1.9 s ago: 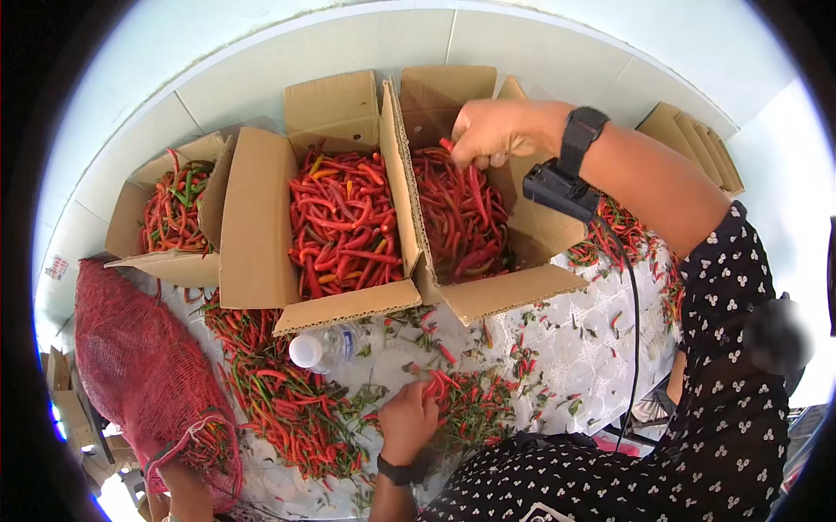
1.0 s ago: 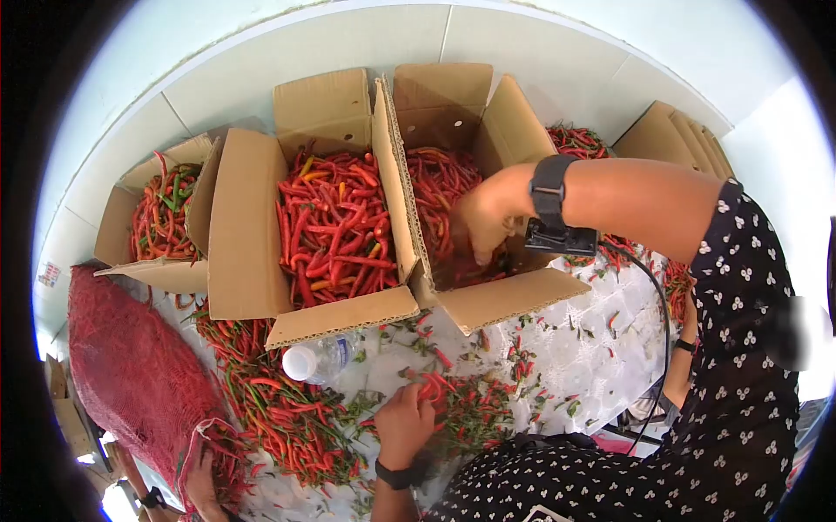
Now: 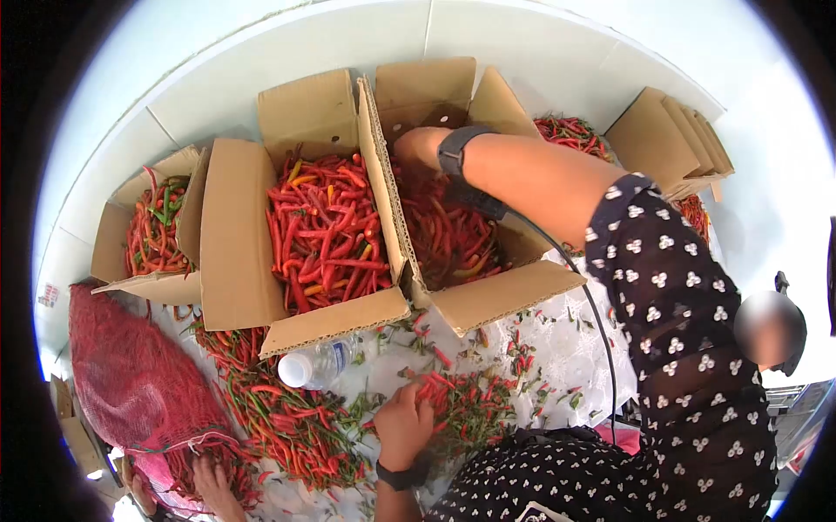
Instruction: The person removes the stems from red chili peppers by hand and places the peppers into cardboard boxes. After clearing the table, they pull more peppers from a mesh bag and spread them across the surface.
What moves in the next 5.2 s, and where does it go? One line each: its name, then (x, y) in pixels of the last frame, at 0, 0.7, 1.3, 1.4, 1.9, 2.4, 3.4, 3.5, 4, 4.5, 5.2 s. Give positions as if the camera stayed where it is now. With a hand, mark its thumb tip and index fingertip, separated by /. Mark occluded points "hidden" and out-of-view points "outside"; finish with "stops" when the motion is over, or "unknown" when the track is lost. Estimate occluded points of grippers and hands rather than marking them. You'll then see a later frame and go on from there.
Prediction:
orange-red chili pepper: hidden hidden hidden hidden hidden hidden hidden hidden (458, 432) (486, 441) (469, 446)
right hand: (416, 178)/(425, 164) (359, 59)/(361, 82) (424, 223)/(416, 213) (420, 213)/(412, 208) (478, 228)/(488, 234) (476, 456)/(468, 453) (484, 422)/(479, 419) (489, 433)/(486, 426) (471, 433)/(461, 426) (480, 433)/(481, 432) (478, 444)/(459, 433)

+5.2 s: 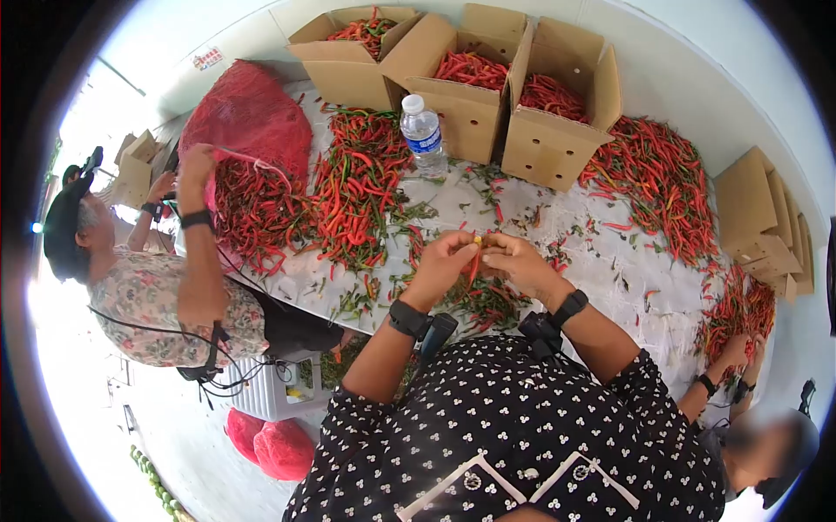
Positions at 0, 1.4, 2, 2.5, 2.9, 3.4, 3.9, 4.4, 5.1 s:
orange-red chili pepper: (475, 258) (531, 232) hidden hidden hidden hidden hidden hidden hidden
small bunch of red chilies: hidden hidden hidden (497, 241) (491, 241) (507, 256) (505, 243) (517, 249) (516, 252)
left hand: (473, 249)/(480, 244) (482, 254)/(481, 238) (474, 235)/(472, 234) (484, 247)/(482, 237) (483, 239)/(486, 239) (461, 231)/(474, 236) (487, 235)/(492, 238) (483, 238)/(486, 252) (496, 256)/(495, 258)
right hand: (485, 255)/(476, 244) (532, 225)/(520, 215) (530, 151)/(525, 149) (502, 226)/(499, 226) (497, 244)/(491, 243) (509, 259)/(496, 255) (503, 250)/(497, 240) (516, 249)/(506, 243) (522, 257)/(514, 250)

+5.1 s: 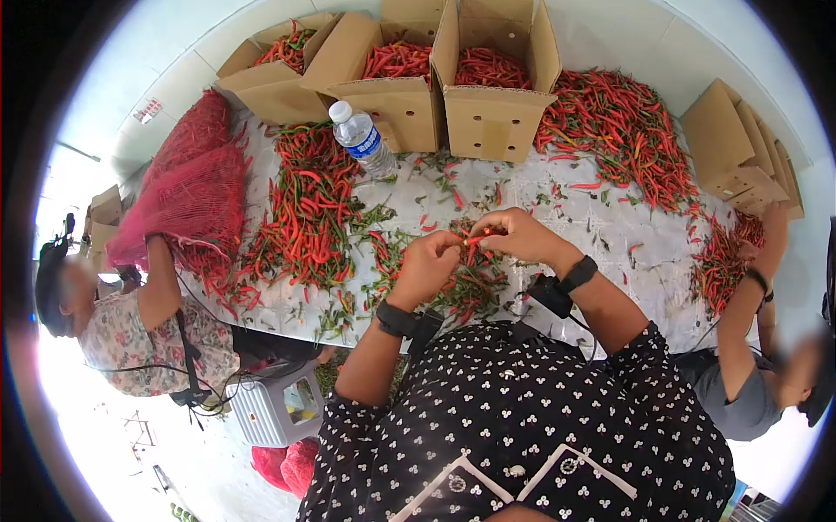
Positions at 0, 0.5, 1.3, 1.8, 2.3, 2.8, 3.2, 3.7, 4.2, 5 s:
small bunch of red chilies: (478, 239) (485, 231) (488, 216) (492, 220) (500, 209) (526, 65) hidden hidden hidden hidden
handful of red chilies: hidden hidden hidden hidden hidden hidden (469, 224) (519, 212) (505, 235) (479, 245)
left hand: (458, 247)/(458, 249) (457, 241)/(451, 243) (478, 247)/(472, 247) (479, 263)/(472, 262) (459, 249)/(461, 236) (440, 238)/(441, 231) (457, 248)/(456, 241) (473, 207)/(468, 201) (457, 224)/(451, 212) (430, 278)/(425, 265)
right hand: (484, 243)/(475, 237) (488, 235)/(481, 231) (481, 226)/(484, 229) (489, 217)/(491, 226) (499, 215)/(497, 221) (501, 61)/(509, 56) (468, 230)/(468, 228) (509, 203)/(508, 208) (492, 231)/(491, 233) (467, 249)/(467, 247)

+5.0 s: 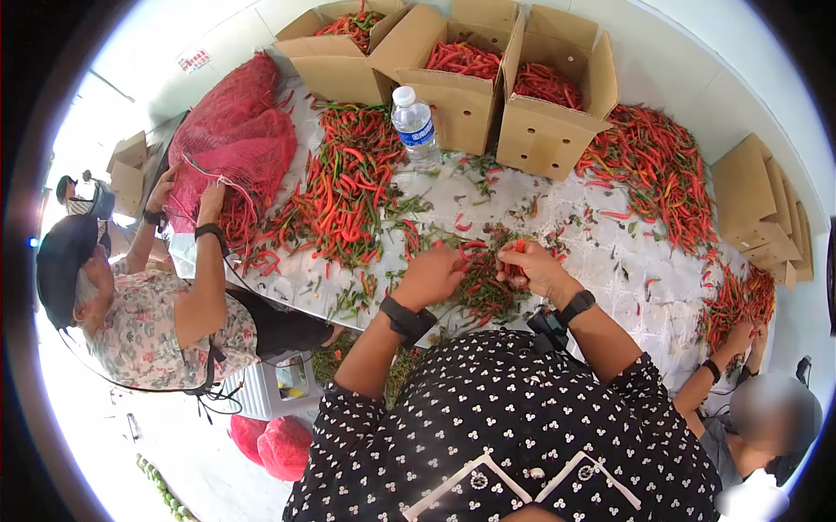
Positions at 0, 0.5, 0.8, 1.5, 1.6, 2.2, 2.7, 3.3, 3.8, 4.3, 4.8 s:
red mesh bag of chilies: (235, 141) (235, 141) (235, 141) (235, 141) (235, 141) (235, 141) (235, 141) (235, 141) (235, 141) (235, 141) (212, 163)
handful of red chilies: (513, 253) (496, 252) (496, 263) (518, 261) (520, 255) (508, 257) (513, 245) (518, 246) (521, 249) (529, 264) (520, 262)
left hand: (460, 276)/(457, 263) (477, 249)/(480, 249) (480, 251)/(475, 260) (427, 242)/(425, 234) (438, 243)/(439, 237) (467, 267)/(464, 258) (497, 238)/(497, 240) (487, 247)/(486, 238) (485, 261)/(488, 241) (299, 296)/(292, 286) (219, 178)/(205, 187)
right hand: (502, 255)/(501, 253) (487, 263)/(486, 259) (485, 269)/(479, 262) (512, 249)/(508, 251) (510, 245)/(508, 246) (497, 257)/(499, 258) (501, 248)/(501, 246) (506, 248)/(508, 249) (509, 244)/(509, 246) (523, 245)/(521, 247) (520, 236)/(520, 241)

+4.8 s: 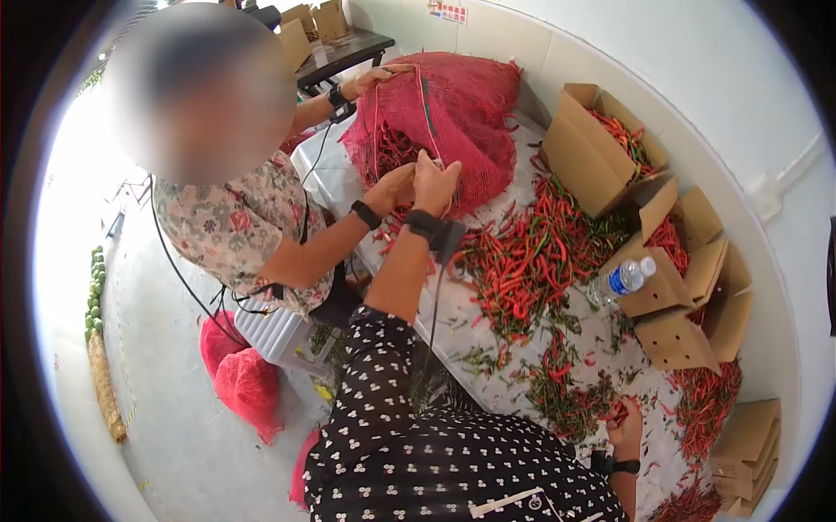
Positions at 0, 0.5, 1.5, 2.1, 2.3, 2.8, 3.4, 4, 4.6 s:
red mesh bag of chilies: (438, 128) (431, 127) (419, 117) (424, 121) (423, 123) (426, 126) (457, 132) stops
handful of red chilies: (614, 414) (619, 413) (607, 390) (606, 393) (607, 401) (605, 400) (612, 416) (627, 421) (595, 405)
left hand: (460, 165)/(428, 151) (464, 94)/(454, 100) (480, 72)/(466, 76) (490, 95)/(477, 97) (482, 107)/(470, 106) (477, 123)/(441, 123) (519, 280)/(514, 245) (552, 360)/(558, 342) (561, 375)/(572, 365)
right hand: (626, 398)/(624, 401) (629, 396)/(628, 399) (611, 370)/(613, 373) (610, 374)/(610, 376) (612, 383)/(611, 383) (610, 384)/(608, 386) (612, 405)/(611, 405) (627, 413)/(623, 414) (591, 404)/(586, 403)

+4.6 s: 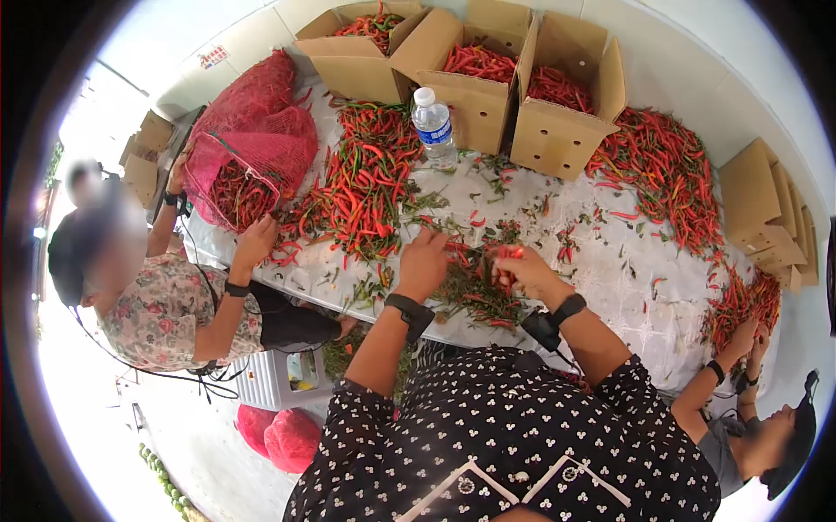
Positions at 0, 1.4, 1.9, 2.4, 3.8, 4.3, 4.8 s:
handful of red chilies: (507, 260) (540, 279) (544, 268) (487, 285) (519, 244) (538, 251) (527, 264)
pile of green stems and chili scraps: (481, 284) (465, 275) (458, 280) (452, 291) (448, 291) (450, 292) hidden
left hand: (444, 254)/(446, 239) (500, 319)/(509, 300) (461, 301)/(465, 277) (454, 306)/(451, 295) (493, 260)/(485, 265) (489, 291)/(489, 278) (434, 300)/(426, 298)
right hand: (498, 261)/(495, 264) (530, 280)/(532, 285) (533, 275)/(530, 275) (489, 291)/(478, 285) (503, 251)/(507, 250) (537, 230)/(532, 241) (520, 243)/(521, 251)

